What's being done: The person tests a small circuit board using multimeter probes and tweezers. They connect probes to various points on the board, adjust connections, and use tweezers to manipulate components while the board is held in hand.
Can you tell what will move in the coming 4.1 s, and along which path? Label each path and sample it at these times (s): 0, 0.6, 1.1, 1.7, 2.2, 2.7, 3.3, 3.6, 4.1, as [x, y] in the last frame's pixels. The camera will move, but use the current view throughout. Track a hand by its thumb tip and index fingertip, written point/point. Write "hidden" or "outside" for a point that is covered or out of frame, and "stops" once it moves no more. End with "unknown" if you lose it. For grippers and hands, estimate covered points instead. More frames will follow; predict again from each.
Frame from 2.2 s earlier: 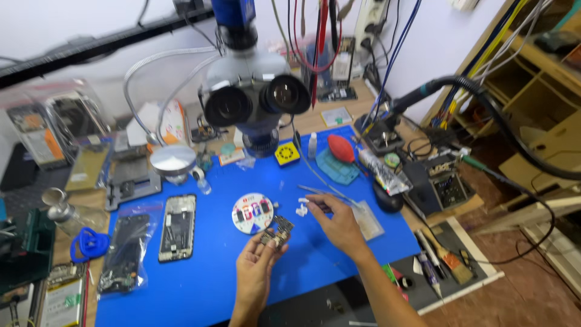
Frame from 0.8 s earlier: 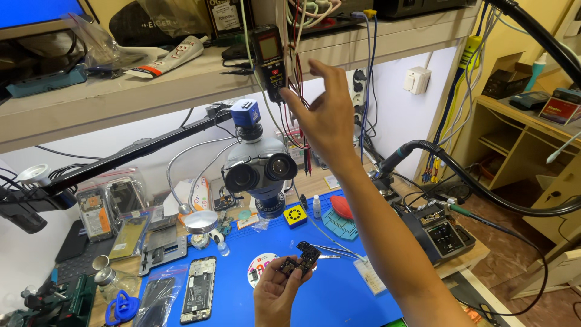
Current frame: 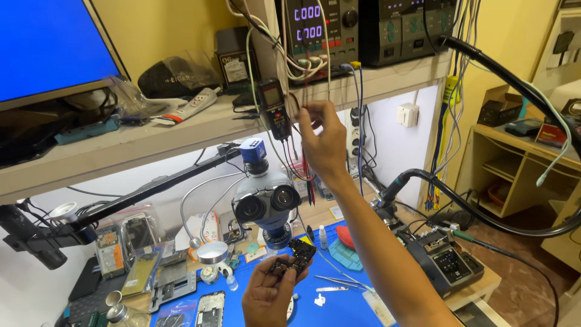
small phone circuit board: [294, 259] [292, 259] [284, 263] [277, 271] [271, 294] outside [277, 314] [275, 315] [276, 324]
black test lead with clip: hidden [331, 89] [335, 123] [340, 167] [341, 288] outside [318, 313] [315, 312] [321, 312]
red test lead with clip: hidden [324, 79] [323, 101] [323, 130] hidden hidden [299, 310] [291, 303] [285, 297]
left hand: [292, 271]/[287, 260] [290, 273]/[284, 261] [282, 279]/[275, 266] [276, 284]/[271, 274] [272, 307]/[268, 299] outside [279, 326]/[276, 317] [277, 324]/[273, 315] outside/[275, 324]
right hand: [301, 111]/[303, 108] outside/[340, 4] unknown

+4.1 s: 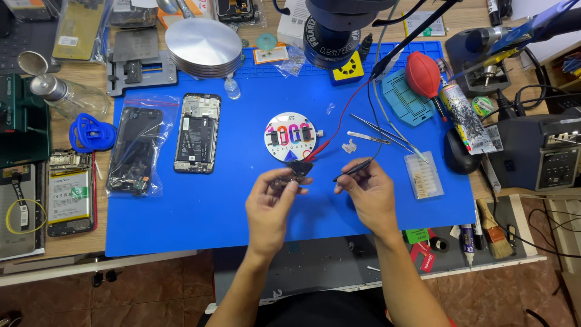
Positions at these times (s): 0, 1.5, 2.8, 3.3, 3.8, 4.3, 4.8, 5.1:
small phone circuit board: [294, 173] [282, 170] [280, 167] [262, 162] [234, 187] [272, 171] [279, 177] [284, 179]
black test lead with clip: [354, 169] [330, 162] [330, 166] [330, 165] [329, 168] [324, 180] stops
left hand: [297, 186]/[293, 172] [286, 182]/[284, 169] [284, 180]/[282, 167] [274, 173]/[273, 168] [237, 206]/[246, 205] [285, 177]/[285, 178] [294, 181]/[298, 181] [301, 182]/[304, 175]
right hand: [338, 177]/[343, 170] [322, 172]/[329, 157] [320, 173]/[329, 161] [319, 174]/[329, 161] [317, 176]/[327, 164] [310, 189]/[315, 176] [314, 181]/[316, 173] [314, 181]/[316, 172]

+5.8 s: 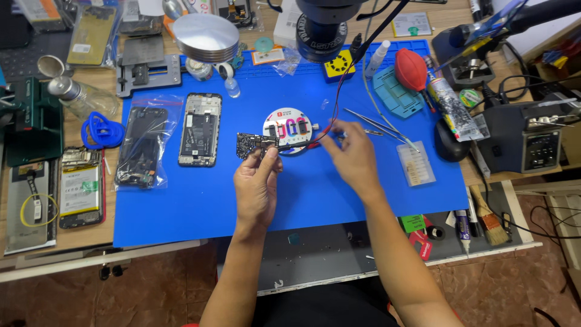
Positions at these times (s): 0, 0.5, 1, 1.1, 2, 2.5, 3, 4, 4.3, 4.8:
small phone circuit board: [257, 145] [254, 140] [327, 199] [327, 199] [275, 152] [288, 155] [295, 150] [285, 148] [332, 141] hidden
black test lead with clip: [293, 152] [292, 146] [300, 161] [300, 162] [313, 157] [316, 164] [321, 166] [324, 155] [360, 159] outside
red test lead with clip: [318, 139] [337, 141] [321, 134] [321, 134] [340, 161] [329, 154] [328, 153] [403, 236] stops
left hand: [275, 151]/[274, 147] [272, 147]/[271, 145] [314, 191]/[316, 194] [311, 192]/[315, 194] [295, 163]/[288, 156] [303, 162]/[302, 156] [312, 158]/[308, 161] [294, 156]/[293, 149] [346, 149]/[339, 144] unknown
right hand: [321, 137]/[331, 126] [342, 149]/[332, 141] [323, 127]/[318, 124] [323, 126]/[320, 124] [330, 163]/[328, 158] [322, 155]/[324, 147] [325, 151]/[324, 146] [402, 128]/[388, 135] unknown

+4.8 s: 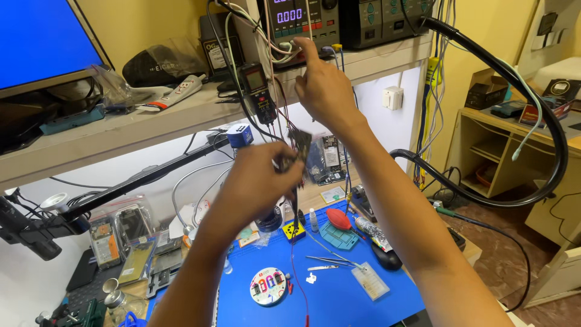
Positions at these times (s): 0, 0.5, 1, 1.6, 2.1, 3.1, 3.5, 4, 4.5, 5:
small phone circuit board: [295, 150] [301, 127] [292, 134] [234, 271] [238, 302] [247, 305] outside [246, 312] [258, 309] [262, 308]
black test lead with clip: [295, 195] [305, 179] [299, 184] [278, 284] [271, 315] [282, 309] [287, 307] [279, 303] [281, 312] [283, 309]
red test lead with clip: [307, 321] [307, 321] [307, 321] [324, 310] outside [276, 306] [281, 304] [299, 291] [271, 294] [270, 288]
left hand: [302, 169]/[302, 170] [308, 147]/[308, 150] [301, 155]/[300, 156] [249, 280]/[245, 279] [247, 308]/[247, 308] [258, 309]/[259, 306] [284, 326]/[278, 319] [256, 313]/[259, 316] [270, 307]/[272, 311] [273, 305]/[275, 312]
right hand: [305, 82]/[298, 42] [306, 74]/[291, 32] [304, 71]/[291, 33] [312, 325]/[311, 319] outside [281, 312]/[283, 302] [287, 295]/[287, 303] [308, 283]/[307, 286] [278, 299]/[280, 292] [273, 294]/[278, 292]

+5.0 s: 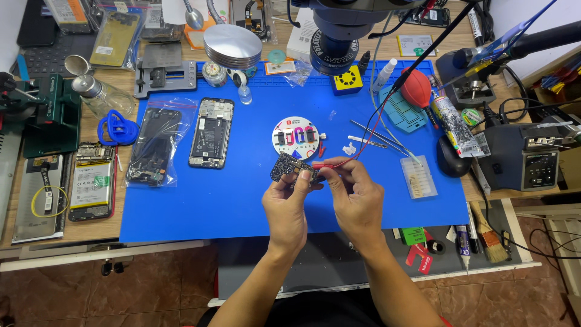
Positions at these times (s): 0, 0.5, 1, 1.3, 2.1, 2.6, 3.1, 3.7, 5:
small phone circuit board: [292, 169] [293, 170] [293, 169] [293, 169] [293, 170] [297, 171] [311, 176] [321, 202] [361, 169]
black test lead with clip: [320, 180] hidden hidden hidden hidden hidden hidden hidden [314, 138]
red test lead with clip: [325, 165] [325, 166] [324, 166] [323, 167] [324, 167] [327, 169] [333, 166] [331, 181] [348, 158]
left hand: [309, 172]/[307, 178] [310, 173]/[308, 178] [309, 173]/[308, 177] [309, 173]/[309, 177] [310, 174]/[310, 176] [312, 177]/[311, 175] [301, 186]/[318, 178] [322, 192]/[318, 185] [353, 177]/[352, 170]
right hand: [320, 166]/[325, 165] [319, 168]/[323, 165] [318, 168]/[322, 165] [319, 168]/[322, 165] [318, 170]/[323, 167] [322, 170]/[329, 169] [333, 164]/[337, 164] [335, 178]/[335, 175] [349, 156]/[354, 162]

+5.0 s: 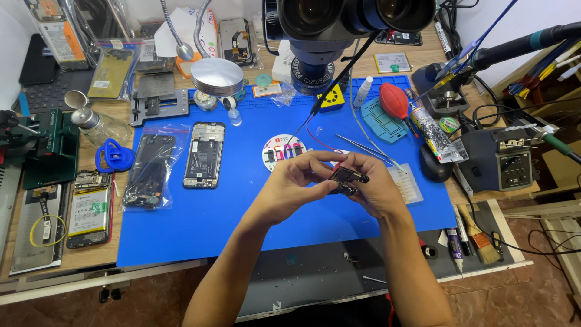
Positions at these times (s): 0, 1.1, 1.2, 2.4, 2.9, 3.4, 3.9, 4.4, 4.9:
small phone circuit board: [347, 179] [319, 143] [317, 140] [285, 178] [243, 180] [247, 180] [265, 194] [272, 197] [275, 197]
black test lead with clip: [300, 153] [305, 173] [306, 175] [294, 169] [287, 181] [298, 183] [295, 191] stops
red test lead with clip: [335, 170] [309, 165] [309, 166] [303, 176] [318, 169] [332, 162] stops
left hand: [338, 187]/[337, 180] [314, 155]/[309, 149] [314, 154]/[308, 148] [276, 176]/[281, 176] [233, 170]/[249, 160] [225, 174]/[266, 166] [246, 184]/[280, 188] [256, 192]/[275, 199] [262, 194]/[275, 200]
right hand: [336, 167]/[341, 173] [326, 155]/[328, 159] [325, 153]/[328, 157] [312, 181]/[305, 165] [287, 187]/[287, 173] [295, 186]/[295, 178] [291, 195]/[291, 187] stops

